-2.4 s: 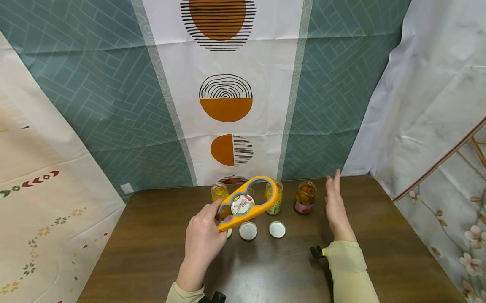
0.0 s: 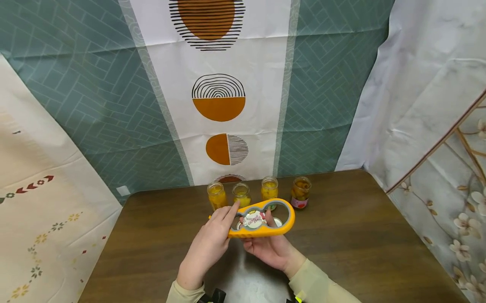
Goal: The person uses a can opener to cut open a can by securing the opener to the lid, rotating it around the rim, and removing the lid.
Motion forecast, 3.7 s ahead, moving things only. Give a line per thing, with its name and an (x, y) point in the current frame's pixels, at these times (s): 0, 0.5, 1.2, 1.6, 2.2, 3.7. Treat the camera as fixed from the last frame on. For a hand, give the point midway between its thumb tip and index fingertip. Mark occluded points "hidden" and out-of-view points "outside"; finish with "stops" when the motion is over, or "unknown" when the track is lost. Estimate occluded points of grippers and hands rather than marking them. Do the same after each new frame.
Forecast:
yellow and gray jar opener: (254, 220) (255, 220) (250, 217) (252, 218) (252, 218) (207, 215)
white jar lid with printed top: (254, 220) (255, 220) (272, 217) (303, 221) stops
left hand: (231, 216) (233, 216) (227, 214) (228, 215) (228, 215) (197, 218)
right hand: (253, 216) (255, 214) (267, 215) (294, 221) (296, 224) (309, 220)

